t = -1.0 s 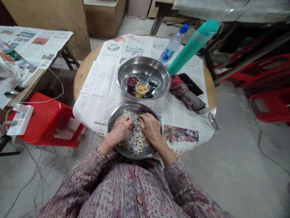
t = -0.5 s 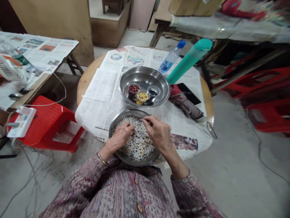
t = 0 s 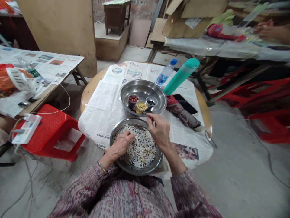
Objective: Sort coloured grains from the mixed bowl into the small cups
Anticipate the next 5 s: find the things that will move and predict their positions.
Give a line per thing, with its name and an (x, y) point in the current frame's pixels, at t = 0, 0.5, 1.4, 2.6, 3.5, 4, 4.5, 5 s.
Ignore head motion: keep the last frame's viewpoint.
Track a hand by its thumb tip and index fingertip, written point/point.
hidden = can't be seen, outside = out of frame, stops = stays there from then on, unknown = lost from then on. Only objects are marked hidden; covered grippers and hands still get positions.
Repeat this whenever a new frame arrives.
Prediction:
left hand: (133, 139)/(135, 140) (128, 140)/(134, 144) (138, 98)/(139, 100) (134, 152)/(134, 155) (145, 163)/(146, 155) (127, 144)/(133, 144) (123, 149)/(128, 149) (120, 150)/(124, 148)
right hand: (149, 118)/(145, 115) (147, 143)/(142, 140) (148, 143)/(143, 140) (147, 143)/(143, 141) (152, 143)/(146, 139) (145, 146)/(141, 142) (146, 138)/(143, 136) (123, 150)/(119, 146)

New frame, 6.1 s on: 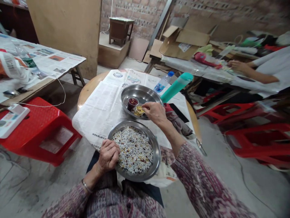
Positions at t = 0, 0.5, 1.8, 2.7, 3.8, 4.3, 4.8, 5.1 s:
left hand: (117, 150)/(119, 155) (117, 150)/(120, 155) (117, 150)/(119, 156) (117, 150)/(118, 155) (128, 154)/(128, 155) (132, 108)/(132, 109) (132, 100)/(131, 103) (133, 98)/(132, 102)
right hand: (143, 108)/(141, 107) (140, 107)/(138, 107) (127, 134)/(127, 128) (124, 161)/(120, 157) (145, 149)/(140, 146) (149, 149)/(147, 147) stops

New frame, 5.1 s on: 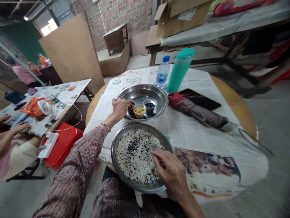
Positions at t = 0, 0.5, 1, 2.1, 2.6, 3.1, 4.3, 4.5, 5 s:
left hand: (128, 103)/(129, 106) (132, 108)/(134, 108) (138, 167)/(140, 170) (133, 173)/(134, 152) (140, 147)/(138, 138) (152, 181)/(158, 177) (130, 156)/(132, 157) (127, 153)/(131, 155) (124, 153)/(130, 153)
right hand: (153, 156)/(151, 153) (154, 155)/(151, 153) (154, 155)/(151, 153) (157, 156)/(153, 153) (157, 156)/(153, 153) (162, 156)/(156, 150) (157, 155)/(153, 151) (146, 155)/(146, 148) (138, 156)/(134, 156)

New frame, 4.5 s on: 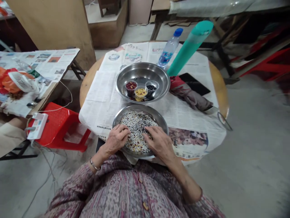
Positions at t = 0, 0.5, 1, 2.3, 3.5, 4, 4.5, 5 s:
left hand: (128, 133)/(130, 134) (124, 132)/(130, 132) (125, 132)/(130, 132) (134, 133)/(137, 132) (118, 121)/(122, 118) stops
right hand: (143, 133)/(144, 128) (135, 135)/(131, 135) (139, 134)/(135, 135) (143, 133)/(139, 132) (133, 134)/(130, 135) (145, 141)/(144, 131) (136, 134)/(135, 135) (141, 131)/(136, 130)

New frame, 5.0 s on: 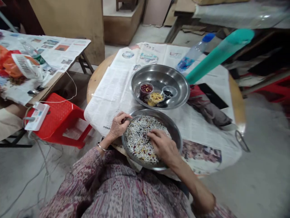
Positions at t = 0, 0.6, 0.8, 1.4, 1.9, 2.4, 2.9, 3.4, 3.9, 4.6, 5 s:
right hand: (152, 138)/(145, 135) (146, 140)/(143, 142) (139, 150)/(132, 152) (151, 147)/(148, 140) (137, 131)/(136, 126) (140, 149)/(134, 143) (149, 129)/(147, 124) (142, 154)/(139, 154) (143, 132)/(138, 131) (155, 141)/(152, 137) (138, 143)/(131, 141)

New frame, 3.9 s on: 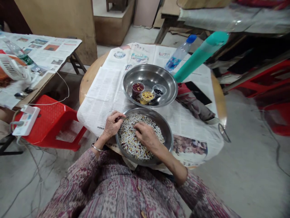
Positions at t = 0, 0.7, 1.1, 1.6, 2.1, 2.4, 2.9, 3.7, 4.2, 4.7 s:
left hand: (122, 119)/(126, 118) (121, 119)/(126, 118) (121, 119)/(126, 118) (121, 119)/(125, 118) (121, 119)/(125, 118) (121, 118)/(126, 118) (121, 118)/(125, 118) (120, 119)/(124, 119) (120, 119)/(124, 118) (134, 152)/(147, 149)
right hand: (137, 130)/(132, 130) (149, 138)/(145, 135) (132, 142)/(125, 140) (155, 132)/(149, 130) (135, 135)/(130, 131) (125, 125)/(126, 120) (149, 137)/(145, 136) (158, 142)/(155, 141) (159, 144)/(157, 147) (164, 139)/(160, 143)

